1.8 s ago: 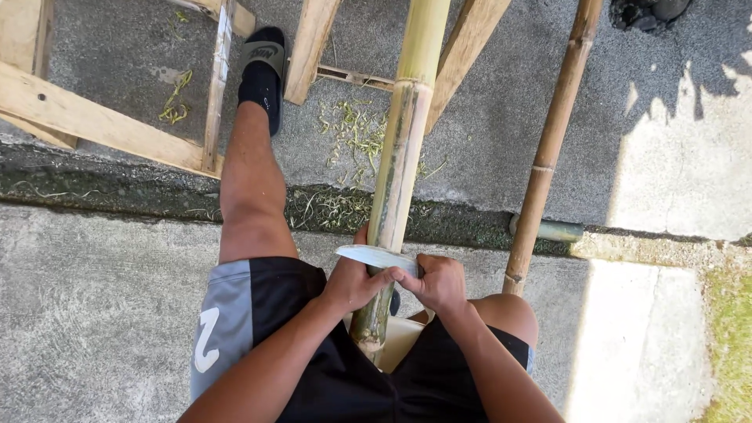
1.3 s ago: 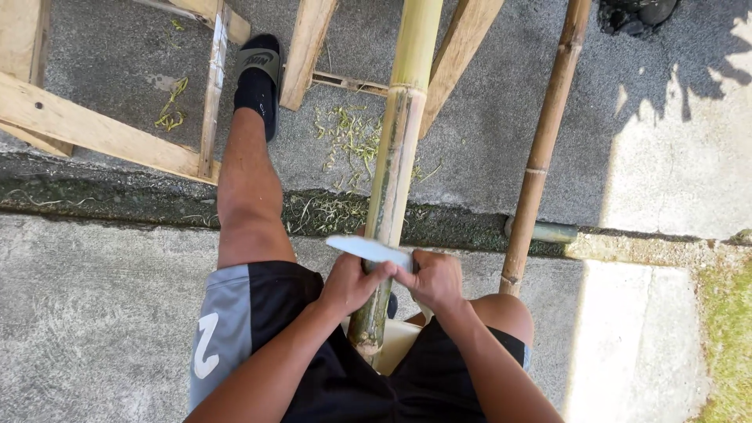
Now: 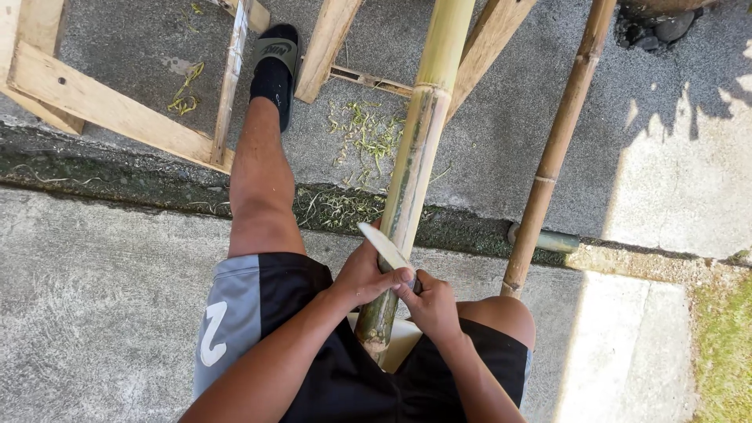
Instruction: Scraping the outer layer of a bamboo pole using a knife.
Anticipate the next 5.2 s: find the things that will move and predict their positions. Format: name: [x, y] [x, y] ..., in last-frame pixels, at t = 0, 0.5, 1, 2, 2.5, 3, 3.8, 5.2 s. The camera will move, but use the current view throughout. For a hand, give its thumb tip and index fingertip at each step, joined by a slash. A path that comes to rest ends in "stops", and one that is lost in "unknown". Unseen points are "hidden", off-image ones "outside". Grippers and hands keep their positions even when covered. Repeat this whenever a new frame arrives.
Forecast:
steel knife with dark handle: [396, 258] [396, 254] [401, 265] [401, 272] [404, 264] [404, 260] [408, 221] [405, 264]
left hand: [410, 279]/[393, 217] [407, 264]/[390, 215] [396, 254]/[374, 210] [387, 247]/[364, 215] [360, 222]/[383, 217] [362, 216]/[385, 216] [368, 181]/[385, 205] [363, 224]/[383, 222]
right hand: [393, 284]/[413, 293] [396, 285]/[417, 292] [400, 289]/[432, 299] [391, 285]/[433, 293] [392, 278]/[440, 285] [393, 275]/[439, 278] [399, 237]/[447, 241] [392, 279]/[438, 283]

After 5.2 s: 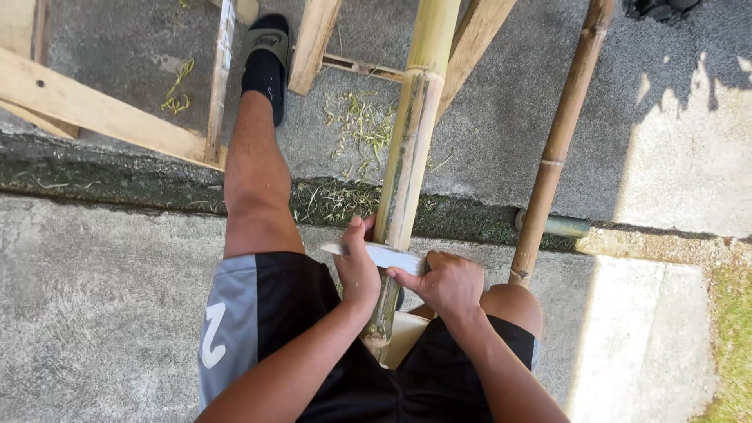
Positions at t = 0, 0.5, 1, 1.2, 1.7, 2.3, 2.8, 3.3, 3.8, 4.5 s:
steel knife with dark handle: [401, 261] [402, 246] [405, 223] [405, 238] [410, 202] [413, 194] [412, 209] [412, 205] [418, 172] [428, 146]
left hand: [356, 222]/[378, 218] [364, 204]/[375, 210] [361, 177]/[383, 187] [366, 194]/[380, 206] [372, 152]/[388, 174] [376, 143]/[382, 182] [378, 162]/[385, 197] [377, 152]/[387, 185] [385, 120]/[391, 163] [390, 74]/[398, 117]
right hand: [388, 276]/[435, 279] [390, 261]/[436, 264] [391, 238]/[440, 241] [393, 255]/[439, 261] [400, 220]/[450, 227] [401, 209]/[447, 218] [400, 221]/[440, 232] [399, 218]/[443, 226] [405, 186]/[449, 201] [410, 158]/[457, 177]

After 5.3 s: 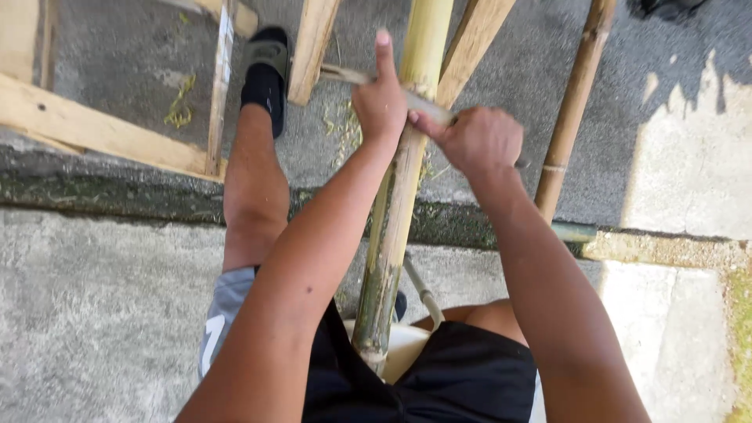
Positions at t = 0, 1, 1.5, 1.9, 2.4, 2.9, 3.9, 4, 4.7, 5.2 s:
steel knife with dark handle: [428, 108] [427, 103] [430, 96] [418, 162] [421, 134] [424, 114] [420, 159] [418, 181] [416, 182] [414, 187]
left hand: [386, 52]/[392, 102] [384, 32]/[398, 79] [391, 31]/[392, 67] [398, 129]/[405, 153] [397, 76]/[403, 125] [401, 56]/[410, 111] [403, 106]/[404, 152] [399, 134]/[399, 178] [418, 142]/[403, 161] [427, 145]/[400, 150]
right hand: [410, 125]/[465, 149] [408, 115]/[459, 137] [417, 110]/[462, 142] [403, 177]/[445, 199] [404, 141]/[446, 162] [409, 125]/[449, 153] [407, 169]/[445, 187] [403, 184]/[441, 209] [405, 193]/[437, 207] [404, 195]/[428, 215]

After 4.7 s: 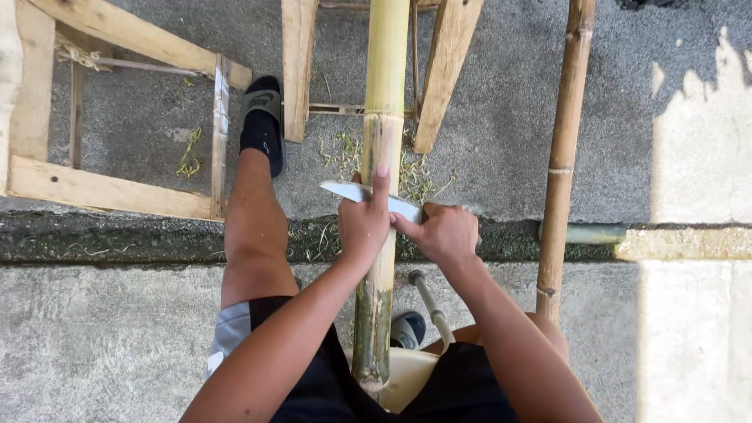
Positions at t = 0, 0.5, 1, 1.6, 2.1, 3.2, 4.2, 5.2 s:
steel knife with dark handle: [397, 207] [396, 212] [393, 206] [395, 147] [397, 151] [388, 167] [419, 244] [386, 185]
thick green-yellow bamboo pole: [382, 140] [382, 140] [382, 140] [382, 140] [382, 140] [382, 140] [394, 172] [391, 177]
left hand: [384, 170]/[382, 188] [392, 173]/[378, 177] [389, 165]/[376, 177] [382, 96]/[372, 137] [390, 110]/[380, 153] [378, 118]/[373, 147] [412, 198]/[367, 153] [405, 283]/[371, 250]
right hand: [388, 219]/[429, 227] [388, 221]/[421, 236] [383, 215]/[416, 233] [385, 157]/[418, 176] [389, 162]/[419, 176] [382, 172]/[414, 188] [425, 234]/[415, 274] [387, 202]/[409, 194]

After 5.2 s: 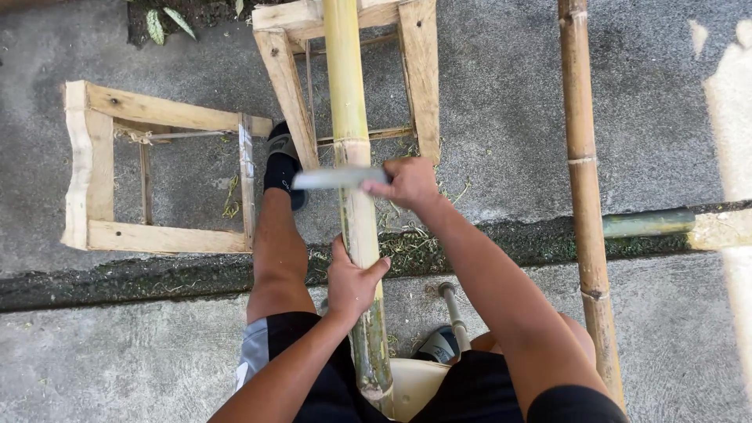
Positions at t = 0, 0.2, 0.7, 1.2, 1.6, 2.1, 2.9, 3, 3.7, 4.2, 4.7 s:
steel knife with dark handle: [362, 176] [373, 132] [407, 163] [394, 241] [389, 224] [409, 170] [385, 294] [385, 294] [390, 269] [381, 227] [366, 140]
thick green-yellow bamboo pole: [354, 165] [351, 167] [350, 174] [348, 161] [352, 156] [355, 163] [369, 145] stops
left hand: [385, 260]/[353, 234] [384, 260]/[351, 233] [381, 248]/[356, 237] [397, 294]/[353, 262] [398, 294]/[361, 266] [396, 297]/[358, 263] [334, 262]/[368, 260] [338, 261]/[369, 259] [344, 237]/[371, 253] [338, 199]/[362, 209] [322, 115]/[351, 141]
right hand: [360, 189]/[390, 182] [375, 144]/[402, 162] [414, 179]/[419, 217] [392, 250]/[416, 245] [384, 241]/[414, 236] [411, 188]/[438, 208] [371, 311]/[421, 311] [372, 311]/[422, 310] [371, 287]/[425, 283] [363, 246]/[418, 241] [346, 157]/[405, 157]

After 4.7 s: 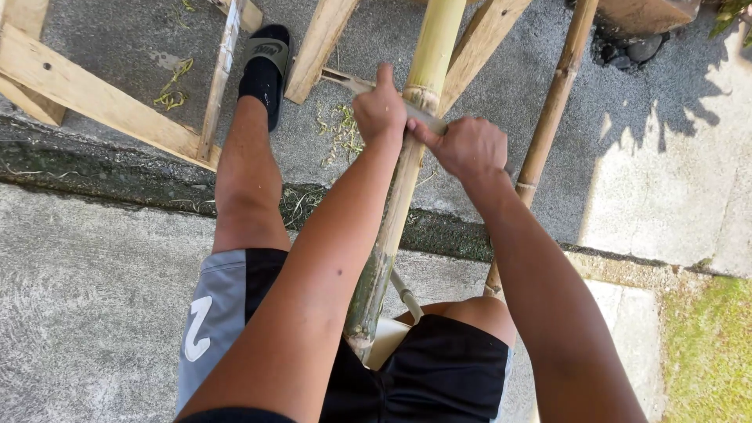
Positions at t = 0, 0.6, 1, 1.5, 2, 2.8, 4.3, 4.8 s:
steel knife with dark handle: [424, 118] [425, 180] [437, 113] [441, 113] [435, 159] [435, 152] [399, 252] [409, 206]
left hand: [387, 66]/[393, 107] [387, 130]/[396, 156] [404, 42]/[404, 87] [418, 57]/[416, 103] [409, 108]/[411, 129] [425, 105]/[423, 138] [370, 209]/[385, 221] [376, 162]/[388, 196]
right hand: [407, 128]/[455, 153] [411, 192]/[457, 213] [425, 116]/[470, 144] [428, 126]/[471, 156] [423, 171]/[463, 191] [422, 163]/[456, 180] [387, 268]/[430, 276] [396, 220]/[439, 236]

